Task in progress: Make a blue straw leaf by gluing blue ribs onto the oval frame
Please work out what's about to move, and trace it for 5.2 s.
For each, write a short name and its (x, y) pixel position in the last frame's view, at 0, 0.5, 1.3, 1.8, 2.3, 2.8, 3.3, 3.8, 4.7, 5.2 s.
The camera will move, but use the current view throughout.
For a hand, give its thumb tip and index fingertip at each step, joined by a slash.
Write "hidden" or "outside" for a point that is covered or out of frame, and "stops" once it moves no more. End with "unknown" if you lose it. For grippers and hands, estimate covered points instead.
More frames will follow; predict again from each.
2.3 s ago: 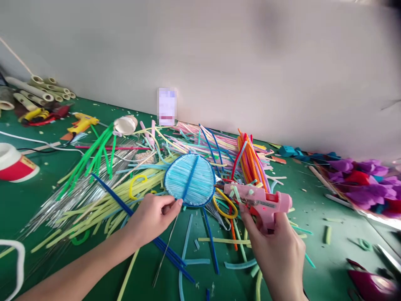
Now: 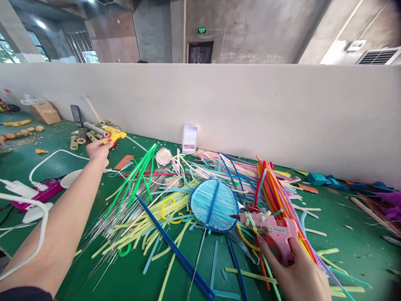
pink glue gun: (274, 229) (276, 230) (268, 237) (265, 235) (278, 224) (286, 225) (358, 249) (370, 276) stops
yellow glue gun with black cord: (113, 135) (92, 62) (231, 129) (201, 158) (200, 157) (202, 161) (206, 164) (222, 162) (196, 172) (194, 176)
left hand: (116, 134)/(112, 130) (101, 95)/(83, 81) (209, 145)/(208, 139) (193, 166)/(196, 159) (194, 165)/(196, 159) (193, 166)/(196, 162) (195, 169)/(199, 165) (205, 171)/(205, 169) unknown
right hand: (260, 239)/(280, 253) (258, 239)/(281, 256) (263, 249)/(271, 256) (257, 248)/(267, 255) (269, 236)/(280, 237) (279, 236)/(289, 243) (347, 253)/(372, 267) (229, 222)/(222, 215) (195, 175)/(197, 177) (194, 180)/(197, 179)

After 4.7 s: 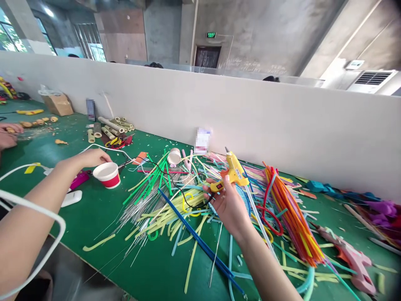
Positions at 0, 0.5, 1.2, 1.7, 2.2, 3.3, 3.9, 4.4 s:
yellow glue gun with black cord: (233, 171) (231, 176) outside outside outside (265, 158) (199, 157) (180, 161)
right hand: (223, 174)/(221, 176) (222, 179)/(219, 178) outside/(397, 192) outside (368, 202)/(370, 209) (239, 163)/(239, 160) (188, 169)/(185, 171) (178, 175)/(176, 174)

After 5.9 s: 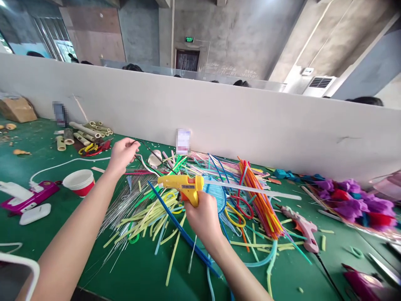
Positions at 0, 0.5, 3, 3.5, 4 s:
yellow glue gun with black cord: (185, 185) (202, 201) hidden hidden hidden
left hand: (139, 146)/(138, 147) (125, 127)/(130, 129) (168, 186)/(160, 189) (244, 203)/(244, 189) outside
right hand: (187, 199)/(186, 203) (195, 210)/(195, 222) unknown

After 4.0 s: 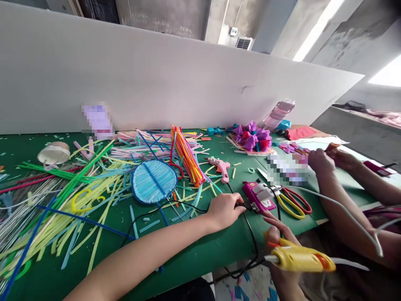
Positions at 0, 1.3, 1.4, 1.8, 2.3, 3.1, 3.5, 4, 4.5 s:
yellow glue gun with black cord: hidden (281, 244) (282, 243) (268, 203) (216, 148) (205, 151) (208, 153) stops
left hand: (246, 209)/(243, 205) (253, 213)/(250, 207) (255, 213)/(251, 207) (223, 210)/(225, 204) (142, 193)/(152, 188) (134, 191)/(138, 180) stops

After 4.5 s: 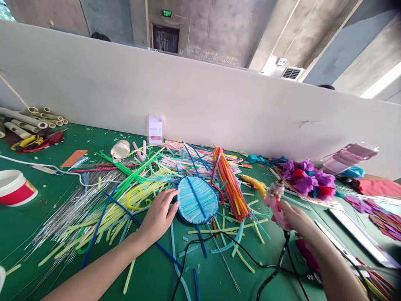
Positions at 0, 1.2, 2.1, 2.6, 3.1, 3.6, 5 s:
blue oval pipe-cleaner leaf: (197, 200) (180, 212) (184, 221) (184, 222) (183, 222) (182, 222) (178, 217)
pink glue gun: hidden (229, 190) (215, 190) (214, 190) (217, 191) (219, 193) (225, 197)
left hand: (178, 203)/(181, 193) (172, 192)/(169, 189) (178, 199)/(176, 200) (178, 199)/(175, 197) (178, 198)/(174, 197) (178, 199)/(174, 197) (173, 195)/(170, 195)

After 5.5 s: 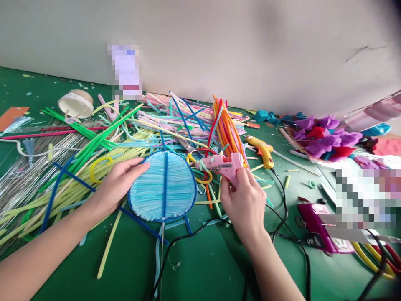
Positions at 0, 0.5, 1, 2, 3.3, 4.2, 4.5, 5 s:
blue oval pipe-cleaner leaf: (162, 186) (160, 183) (158, 179) (156, 174) stops
pink glue gun: (226, 166) (227, 166) (227, 166) (226, 167) (223, 174) (224, 176) (225, 174) (228, 170)
left hand: (152, 164)/(152, 163) (149, 162)/(149, 161) (147, 160)/(146, 158) (143, 157)/(142, 154) stops
right hand: (228, 178)/(229, 182) (228, 179)/(231, 184) (230, 180)/(232, 185) (231, 182)/(230, 184) (223, 183)/(230, 191) (226, 184)/(232, 192) (227, 182)/(234, 193) (229, 180)/(234, 188)

